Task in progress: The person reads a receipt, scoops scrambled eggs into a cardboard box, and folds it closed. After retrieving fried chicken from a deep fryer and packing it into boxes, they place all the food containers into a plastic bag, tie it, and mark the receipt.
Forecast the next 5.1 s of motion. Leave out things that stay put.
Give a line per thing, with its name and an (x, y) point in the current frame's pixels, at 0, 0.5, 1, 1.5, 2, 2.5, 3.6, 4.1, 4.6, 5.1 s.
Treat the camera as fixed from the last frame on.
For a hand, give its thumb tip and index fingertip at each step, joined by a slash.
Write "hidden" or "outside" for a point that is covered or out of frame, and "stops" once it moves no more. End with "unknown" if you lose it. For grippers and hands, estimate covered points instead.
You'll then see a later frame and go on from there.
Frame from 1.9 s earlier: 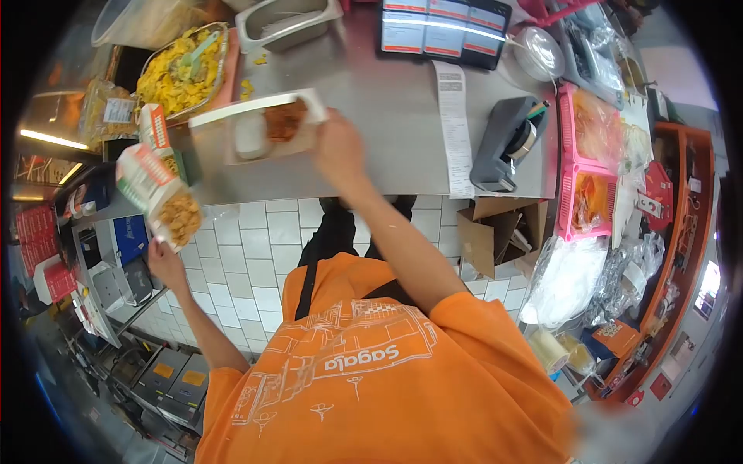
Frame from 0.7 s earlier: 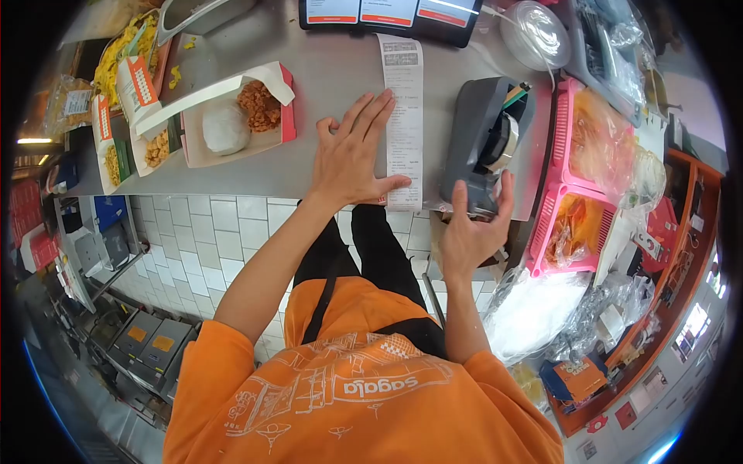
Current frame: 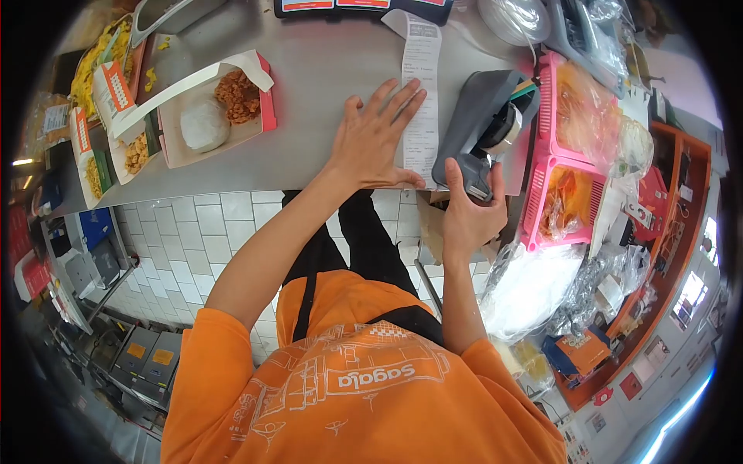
white and red chicken meal box: (214, 110) (214, 110) (213, 106) (239, 136) (236, 124) (217, 140) (217, 140) (217, 140) (233, 129) (236, 115)
light green plastic scoop: (108, 51) (108, 51) (108, 51) (108, 51) (108, 51) (108, 51) (97, 91) (88, 39) (150, 71) (303, 83)
left hand: (425, 184)/(424, 96) (426, 180)/(422, 96) (155, 114)/(155, 111) (192, 150)/(185, 129) (159, 125)/(174, 125) (99, 221)/(94, 212) (85, 123)/(88, 125) (80, 147)/(87, 153) (143, 160)/(132, 146) (128, 120)/(134, 105)
right hand: (451, 166)/(500, 168) (507, 182)/(535, 174) (261, 100)/(283, 60) (304, 119)/(307, 87) (277, 129)/(278, 99) (56, 95)/(66, 80) (79, 90)/(87, 87) unknown

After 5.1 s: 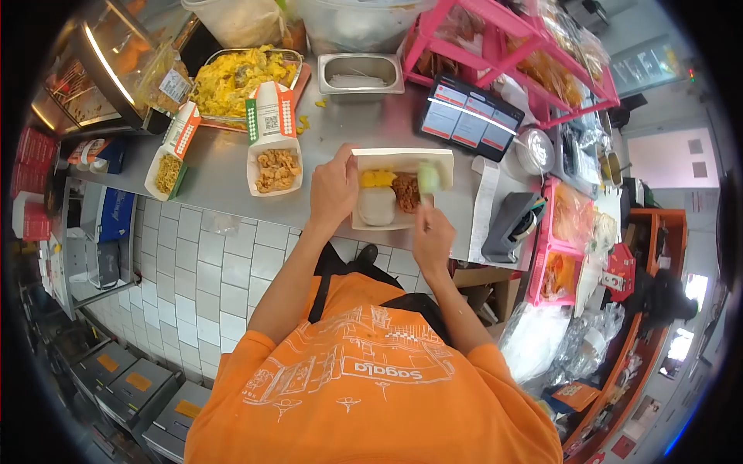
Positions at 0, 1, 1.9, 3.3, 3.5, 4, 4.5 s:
white and red chicken meal box: (397, 189) (392, 177) (382, 181) (382, 190) stops
light green plastic scoop: (428, 183) (231, 108) stops
left hand: (355, 156)/(358, 148) (340, 165)/(355, 145) (353, 161)/(351, 148) (347, 209)/(323, 185) (328, 262)/(323, 253) (387, 271)/(383, 269) (347, 287)/(344, 282)
right hand: (421, 209)/(422, 204) (351, 4)/outside (417, 212)/(414, 200) (525, 218)/(533, 207) (580, 256)/(578, 252) (586, 268)/(588, 269) (556, 267)/(563, 275)

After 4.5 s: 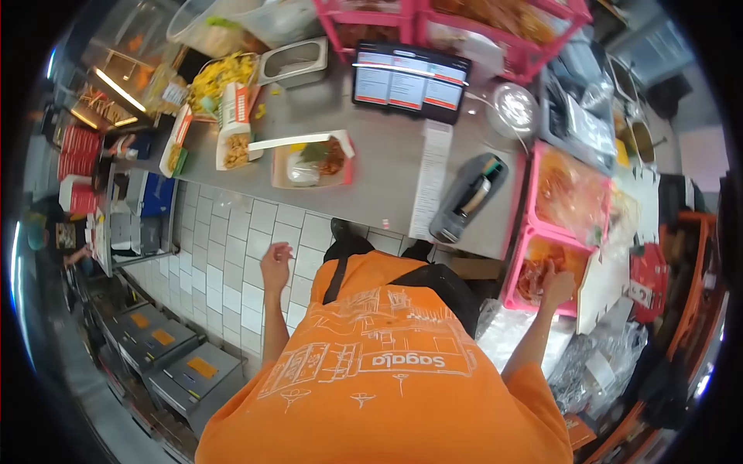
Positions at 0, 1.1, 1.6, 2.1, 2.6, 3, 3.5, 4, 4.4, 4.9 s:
white and red chicken meal box: (311, 159) (305, 158) (314, 159) (310, 163) (321, 158) (323, 158) (332, 159) (317, 156) (342, 148) (342, 148)
left hand: (285, 249)/(286, 245) (259, 159)/(264, 139) (280, 177)/(276, 145) (294, 184)/(292, 149) (313, 184)/(314, 152) (315, 185)/(316, 155) (311, 185)/(314, 152) (254, 144)/(249, 125) (222, 105)/(211, 104) (221, 117)/(214, 116)
right hand: (550, 261)/(561, 274) (337, 167)/(326, 140) (344, 172)/(334, 147) (319, 188)/(310, 153) (424, 205)/(438, 211) (453, 243)/(443, 243) (313, 181)/(322, 191) (263, 193)/(268, 182) (228, 123)/(239, 100) (240, 117)/(243, 102)

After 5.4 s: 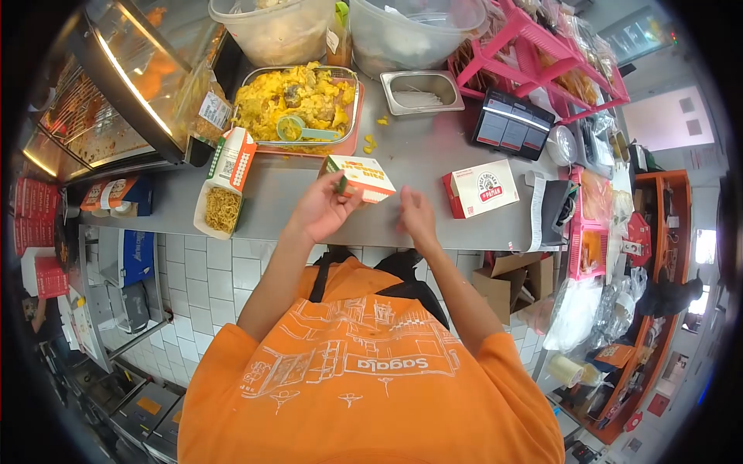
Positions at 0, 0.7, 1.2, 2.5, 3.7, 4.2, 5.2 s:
small carton of chicken bites: (359, 180) (363, 190) (375, 211) (408, 200) stops
teal pen: hidden hidden hidden (549, 223) (540, 252) (538, 255) (575, 195)
left hand: (344, 173)/(353, 175) (362, 207)/(355, 202) (376, 215)/(362, 205) (533, 241)/(539, 199) (533, 246)/(542, 212) (533, 250)/(542, 213) (528, 253)/(538, 217)
right hand: (401, 192)/(400, 200) (398, 203)/(388, 215) (396, 233)/(397, 190) (544, 218)/(548, 213) (541, 242)/(542, 239) (539, 246)/(540, 244) (565, 235)/(582, 232)

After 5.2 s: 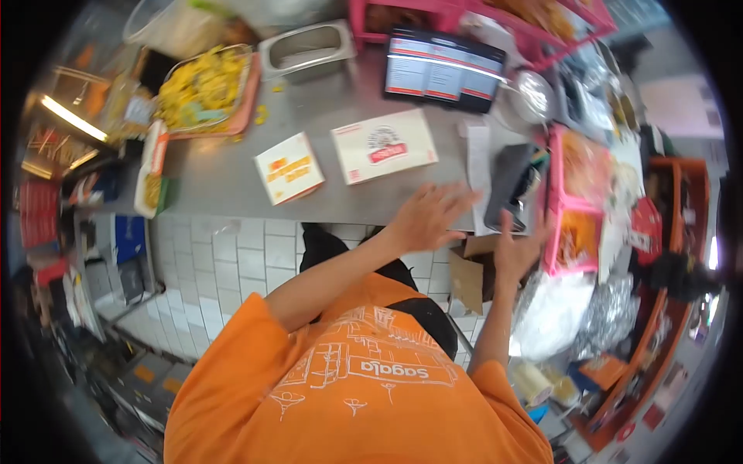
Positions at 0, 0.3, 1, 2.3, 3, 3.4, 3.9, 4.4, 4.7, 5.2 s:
small carton of chicken bites: (289, 168) (292, 165) (286, 165) (379, 142) stops
small carton of noodles: (152, 174) (152, 174) (152, 174) (153, 174) (213, 166) (205, 171) (222, 173) (248, 184) (268, 175) (275, 173)
left hand: (452, 234)/(459, 184) (302, 190)/(292, 150) (298, 187)/(284, 151) (125, 185)/(120, 181) (176, 170)/(169, 163) (168, 164)/(174, 173) (201, 183)/(204, 187) (245, 213)/(231, 169) (276, 202)/(259, 164) (292, 193)/(277, 165)
right hand: (514, 213)/(542, 210) (532, 213)/(526, 219) (488, 231)/(479, 234) (277, 225)/(286, 225) (213, 150)/(207, 136) (218, 168)/(225, 161) (225, 208)/(216, 152) (266, 197)/(269, 148) (530, 206)/(522, 211) (451, 227)/(443, 233)

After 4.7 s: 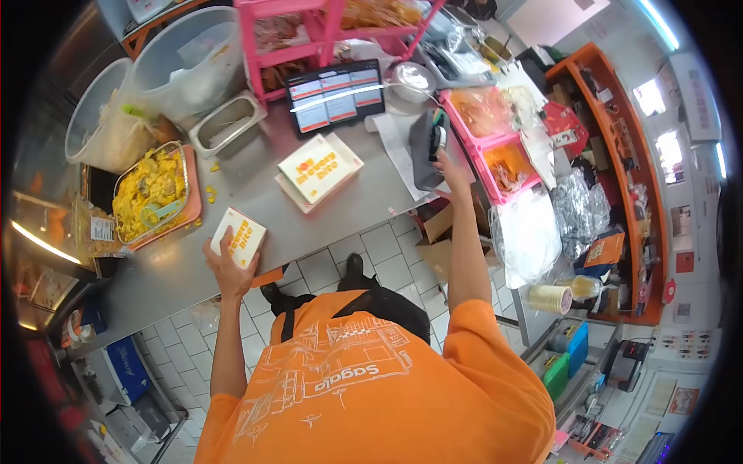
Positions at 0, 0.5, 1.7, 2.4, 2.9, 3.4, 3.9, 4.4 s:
small carton of chicken bites: (315, 167) (315, 167) (315, 167) (315, 167) (315, 167) (305, 170) (267, 157) (267, 157)
clear plastic bag: hidden hidden (532, 231) (567, 280) (475, 240) (248, 361) (228, 333) (308, 216)
left hand: (255, 257)/(229, 229) (265, 242)/(244, 222) (289, 246)/(270, 230) (519, 260)/(536, 242) (439, 315)/(457, 271) (225, 388)/(218, 383) (235, 339)/(240, 337) (236, 316)/(236, 323)
right hand: (451, 159)/(448, 167) (400, 208)/(397, 218) (533, 248)/(534, 245) (609, 269)/(600, 270) (527, 178)/(518, 191) (322, 186)/(281, 149) (257, 325)/(249, 306) (376, 134)/(366, 129)

